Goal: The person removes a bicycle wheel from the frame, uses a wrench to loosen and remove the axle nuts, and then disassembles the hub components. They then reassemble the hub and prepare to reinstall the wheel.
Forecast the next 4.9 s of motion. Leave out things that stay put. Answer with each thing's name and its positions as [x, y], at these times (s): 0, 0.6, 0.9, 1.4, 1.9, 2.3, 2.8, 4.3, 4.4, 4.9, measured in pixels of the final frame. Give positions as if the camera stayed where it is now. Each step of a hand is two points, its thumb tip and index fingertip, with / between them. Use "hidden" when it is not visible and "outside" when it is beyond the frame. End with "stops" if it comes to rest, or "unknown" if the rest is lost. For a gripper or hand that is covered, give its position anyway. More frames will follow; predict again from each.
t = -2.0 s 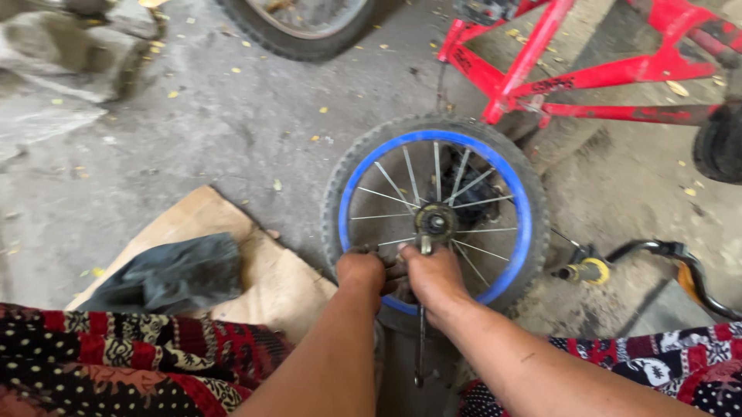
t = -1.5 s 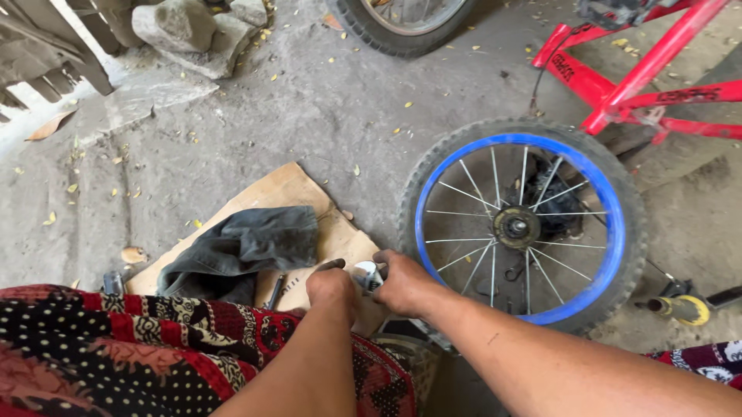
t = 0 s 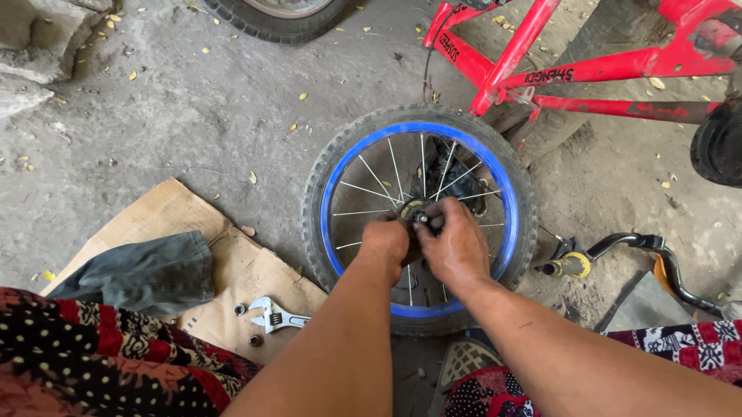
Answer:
small bicycle wheel with blue rim: [419, 218] [421, 207] [408, 193] [419, 199] [427, 203] [431, 205] [349, 170] [324, 194] [341, 214] [341, 199]
left hand: [407, 220]/[414, 217] [405, 200]/[412, 201] [413, 198]/[415, 199] [425, 213]/[423, 212] [428, 226]/[434, 224] [438, 237]/[438, 222] [394, 213]/[375, 187] [235, 143]/[289, 150] [258, 156]/[285, 170] [271, 214]/[289, 222]
right hand: [420, 227]/[433, 214] [424, 218]/[436, 209] [427, 215]/[441, 205] [443, 229]/[462, 223] [452, 241]/[470, 238] [457, 241]/[475, 244] [402, 191]/[412, 193] [379, 177]/[374, 180] [376, 195]/[370, 198] [375, 196]/[364, 201]

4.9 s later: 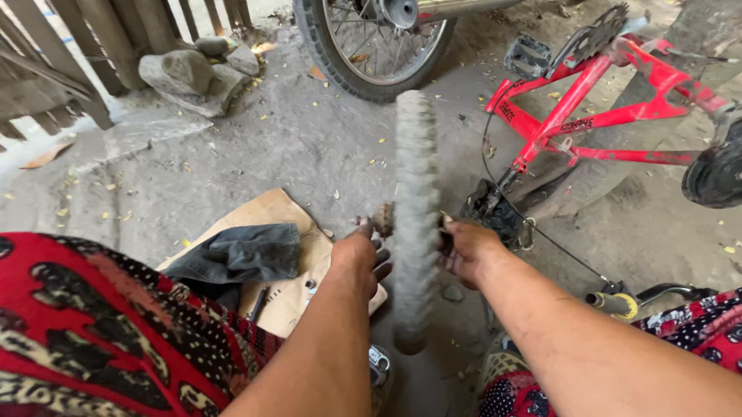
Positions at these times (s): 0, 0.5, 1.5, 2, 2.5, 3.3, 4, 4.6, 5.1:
small bicycle wheel with blue rim: [414, 222] [432, 220] [412, 224] [410, 226] [408, 227] [406, 228] [402, 228] [403, 226] [422, 224]
right hand: [445, 220]/[436, 223] [444, 227]/[433, 222] [446, 213]/[439, 233] [448, 216]/[437, 235] [447, 219]/[439, 242] [444, 217]/[436, 234] [441, 219]/[432, 233] [444, 216]/[440, 239] [452, 214]/[448, 238]

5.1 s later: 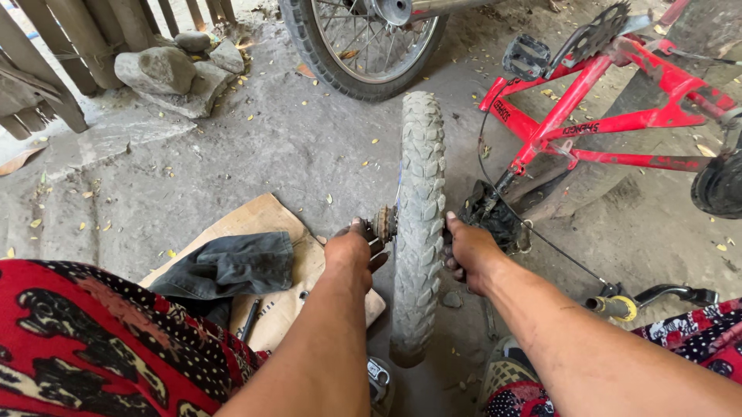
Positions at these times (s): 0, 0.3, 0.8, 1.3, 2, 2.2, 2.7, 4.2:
small bicycle wheel with blue rim: [419, 226] [401, 226] [385, 229] [391, 232] [399, 215] [387, 215] [404, 219] [370, 227]
left hand: [358, 221]/[368, 225] [358, 221]/[361, 227] [353, 224]/[350, 242] [359, 226]/[350, 235] [345, 160]/[368, 191] [373, 154]/[332, 173] [330, 142]/[316, 162] [310, 168]/[285, 165]
right hand: [450, 215]/[446, 240] [444, 213]/[441, 239] [436, 224]/[433, 235] [439, 225]/[436, 241] [441, 207]/[433, 219] [431, 205]/[419, 215] [439, 216]/[443, 209] [394, 235]/[390, 248]

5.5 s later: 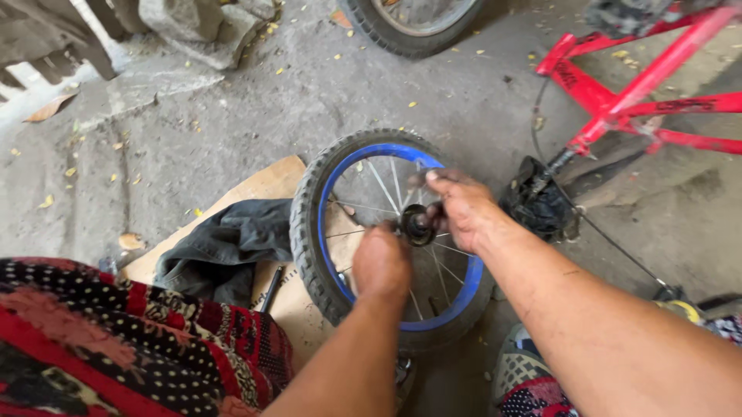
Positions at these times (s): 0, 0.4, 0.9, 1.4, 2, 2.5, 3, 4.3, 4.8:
small bicycle wheel with blue rim: [397, 235] [391, 238] [391, 238] [396, 238] [393, 239] [394, 239] [386, 239] [421, 179] [419, 179]
thin tangled wire: hidden hidden hidden hidden [503, 303] [507, 320] stops
left hand: [400, 242]/[396, 234] [411, 247]/[400, 247] [369, 232]/[368, 241] [454, 294]/[452, 302] [421, 243]/[416, 242] [390, 240]/[385, 240] [357, 223]/[349, 214] [410, 143]/[364, 151] [408, 145]/[370, 156]
right hand: [432, 176]/[426, 174] [466, 263]/[477, 265] [414, 285]/[418, 298] [426, 234]/[417, 250] [538, 270]/[559, 271] [431, 255]/[428, 258] [413, 246]/[436, 219] [479, 181]/[476, 188] [477, 183]/[473, 191]

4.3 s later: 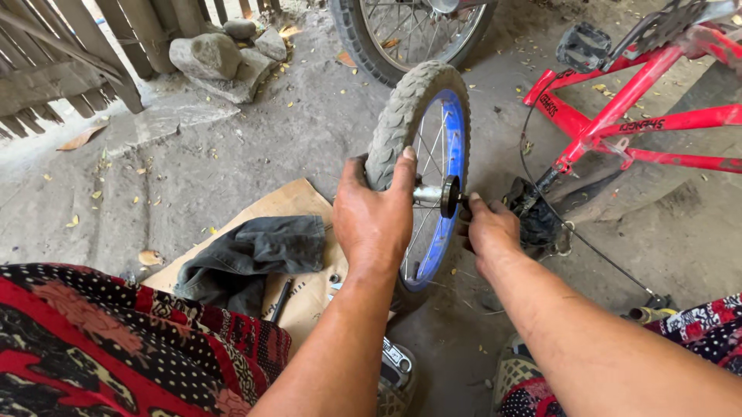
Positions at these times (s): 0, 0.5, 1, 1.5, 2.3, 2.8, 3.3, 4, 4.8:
small bicycle wheel with blue rim: [420, 191] [418, 190] [449, 188] [530, 204] [545, 221] [534, 216] [490, 212] [491, 218] [467, 198]
left hand: [408, 156]/[370, 164] [406, 156]/[375, 168] [461, 158]/[431, 155] [558, 171]/[541, 161] [476, 202]/[470, 206] [468, 205]/[465, 212] [430, 204]/[419, 195] [459, 218]/[456, 208] [432, 200]/[428, 194]
right hand: [472, 194]/[470, 202] [470, 196]/[468, 204] [491, 186]/[478, 197] [557, 202]/[523, 204] [548, 218]/[538, 217] [534, 215]/[533, 207] [503, 211]/[502, 214] [495, 221]/[492, 218] [520, 197]/[516, 193]

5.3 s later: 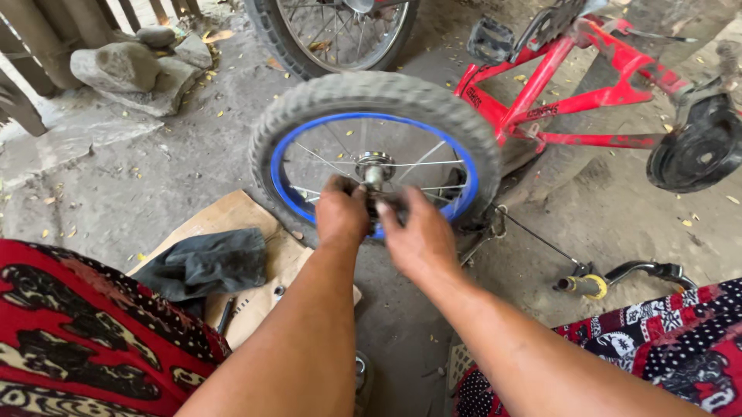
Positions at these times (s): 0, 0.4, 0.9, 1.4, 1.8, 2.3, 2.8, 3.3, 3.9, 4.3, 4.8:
small bicycle wheel with blue rim: [374, 164] [376, 163] [357, 163] [356, 159] [359, 152] [348, 155] [349, 158] [356, 159] [351, 166] [362, 171] [359, 168]
left hand: [360, 188]/[351, 191] [355, 191]/[357, 183] [360, 198]/[362, 199] [350, 188]/[350, 187] [323, 160]/[330, 160] [337, 163]/[350, 177] [315, 155]/[346, 175] [306, 153]/[326, 177] [301, 164]/[327, 187] [309, 171]/[339, 190] [317, 171]/[345, 183]
right hand: [379, 201]/[396, 190] [383, 198]/[387, 193] [373, 180]/[374, 190] [365, 179]/[368, 190] [371, 169]/[376, 179] [368, 186]/[381, 178] [369, 174]/[376, 171] [388, 165]/[390, 175] [398, 202]/[394, 204] [389, 205]/[378, 211] [387, 193]/[373, 207]

